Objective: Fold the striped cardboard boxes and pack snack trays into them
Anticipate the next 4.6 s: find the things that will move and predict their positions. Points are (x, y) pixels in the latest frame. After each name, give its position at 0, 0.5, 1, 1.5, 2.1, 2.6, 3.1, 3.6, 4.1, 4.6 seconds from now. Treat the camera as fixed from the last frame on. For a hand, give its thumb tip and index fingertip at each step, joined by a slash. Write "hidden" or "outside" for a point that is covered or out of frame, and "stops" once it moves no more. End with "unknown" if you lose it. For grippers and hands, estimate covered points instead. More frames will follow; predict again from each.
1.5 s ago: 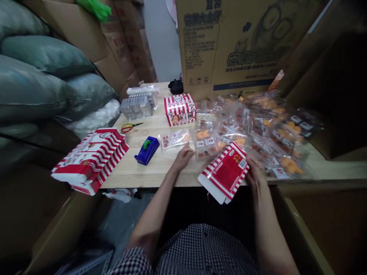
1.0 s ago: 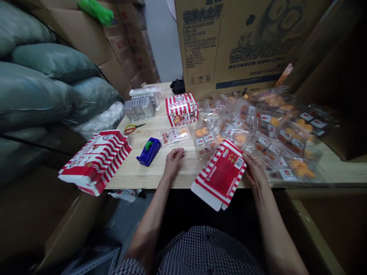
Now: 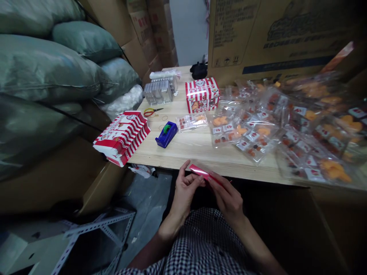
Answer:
red striped cardboard box: (205, 176) (211, 192) (210, 204) (209, 207) (211, 206) (215, 194) (218, 201) (208, 179) (208, 161) (209, 161)
left hand: (203, 175)/(191, 161) (206, 176)/(189, 157) (204, 178)/(205, 170) (203, 181)/(204, 177) (206, 181)/(206, 175) (208, 178)/(209, 158) (209, 177)/(209, 172) (203, 169)/(206, 157) (208, 150)/(214, 148) (194, 124)/(194, 119)
right hand: (216, 188)/(210, 179) (224, 180)/(217, 175) (220, 178)/(216, 174) (215, 182)/(208, 176) (216, 183)/(208, 175) (228, 171)/(221, 166) (224, 175)/(218, 176) (232, 161)/(229, 155) (228, 161)/(228, 156) (232, 163)/(233, 159)

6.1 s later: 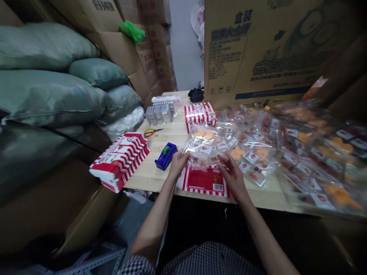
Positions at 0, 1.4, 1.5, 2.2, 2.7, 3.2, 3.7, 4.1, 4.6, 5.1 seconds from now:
red striped cardboard box: (205, 180) (207, 191) (208, 191) (211, 192) (213, 189) (214, 226) (230, 250) (229, 238) (232, 253) (229, 226)
clear plastic snack tray: (205, 147) (153, 191) (158, 195) (168, 196) (184, 184) (194, 186) (221, 204) hidden hidden hidden
left hand: (191, 152)/(191, 153) (147, 193)/(139, 192) (152, 196)/(146, 193) (166, 192)/(166, 191) (182, 183)/(176, 170) (188, 185)/(188, 172) (217, 212)/(224, 207) (219, 212)/(226, 212) (214, 215)/(221, 214) (201, 192)/(220, 194)
right hand: (221, 165)/(223, 153) (206, 209)/(197, 178) (206, 209)/(197, 177) (209, 209)/(197, 179) (208, 204)/(203, 174) (219, 215)/(218, 187) (232, 219)/(234, 192) (230, 212)/(227, 201) (237, 218)/(235, 222) (241, 209)/(240, 215)

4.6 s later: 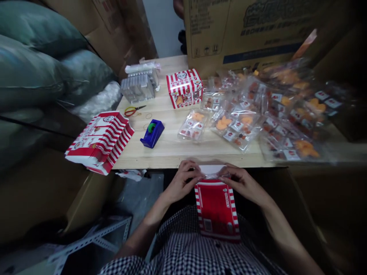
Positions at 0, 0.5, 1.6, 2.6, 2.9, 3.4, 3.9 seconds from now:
red striped cardboard box: (216, 205) (214, 186) (217, 201) (217, 199) (217, 197) (219, 196) (221, 197)
left hand: (201, 179)/(207, 178) (187, 162)/(205, 161) (202, 174)/(205, 175) (207, 177)/(209, 171) (207, 176)/(207, 171) (208, 173)/(209, 169) (214, 174)/(215, 170)
right hand: (221, 179)/(219, 182) (225, 171)/(224, 176) (225, 172)/(225, 178) (228, 173)/(222, 173) (235, 171)/(232, 161) (236, 170)/(229, 166) (238, 178)/(237, 175)

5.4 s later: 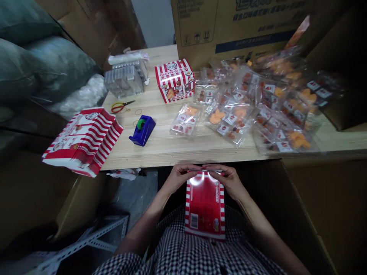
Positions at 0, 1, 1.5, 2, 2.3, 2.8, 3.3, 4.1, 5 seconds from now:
left hand: (198, 174)/(201, 169) (204, 180)/(209, 172) (215, 189)/(218, 180) (184, 165)/(187, 152) (188, 170)/(192, 164) (186, 171)/(194, 165) (190, 177)/(197, 169) (190, 178)/(196, 174) (199, 175)/(204, 171)
right hand: (211, 173)/(208, 169) (211, 176)/(208, 161) (210, 180)/(207, 161) (214, 178)/(210, 167) (213, 178)/(209, 167) (214, 178)/(210, 169) (222, 173)/(215, 170) (214, 178)/(209, 177) (210, 175)/(207, 173)

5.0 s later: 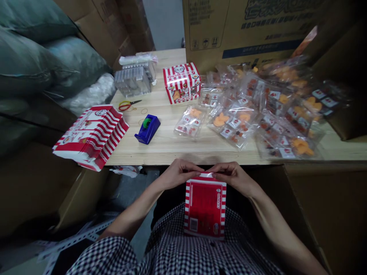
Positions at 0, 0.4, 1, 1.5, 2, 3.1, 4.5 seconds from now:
left hand: (201, 175)/(206, 172) (200, 179)/(209, 174) (197, 176)/(204, 170) (200, 182)/(206, 174) (203, 177)/(205, 176) (212, 177)/(217, 176) (193, 178)/(198, 174)
right hand: (212, 176)/(208, 174) (216, 178)/(209, 174) (214, 175)/(209, 174) (221, 186)/(215, 173) (220, 185)/(213, 172) (218, 185)/(218, 159) (217, 183)/(212, 174)

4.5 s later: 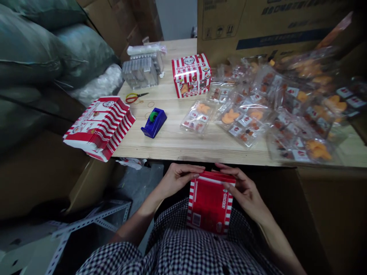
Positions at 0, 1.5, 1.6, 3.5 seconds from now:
red striped cardboard box: (210, 202) (213, 184) (214, 185) (216, 162)
left hand: (199, 176)/(205, 172) (144, 133)/(143, 138) (143, 134)/(143, 138) (214, 201)/(230, 203)
right hand: (225, 182)/(220, 173) (226, 170)/(227, 167) (228, 171)/(229, 168) (264, 186)/(241, 168)

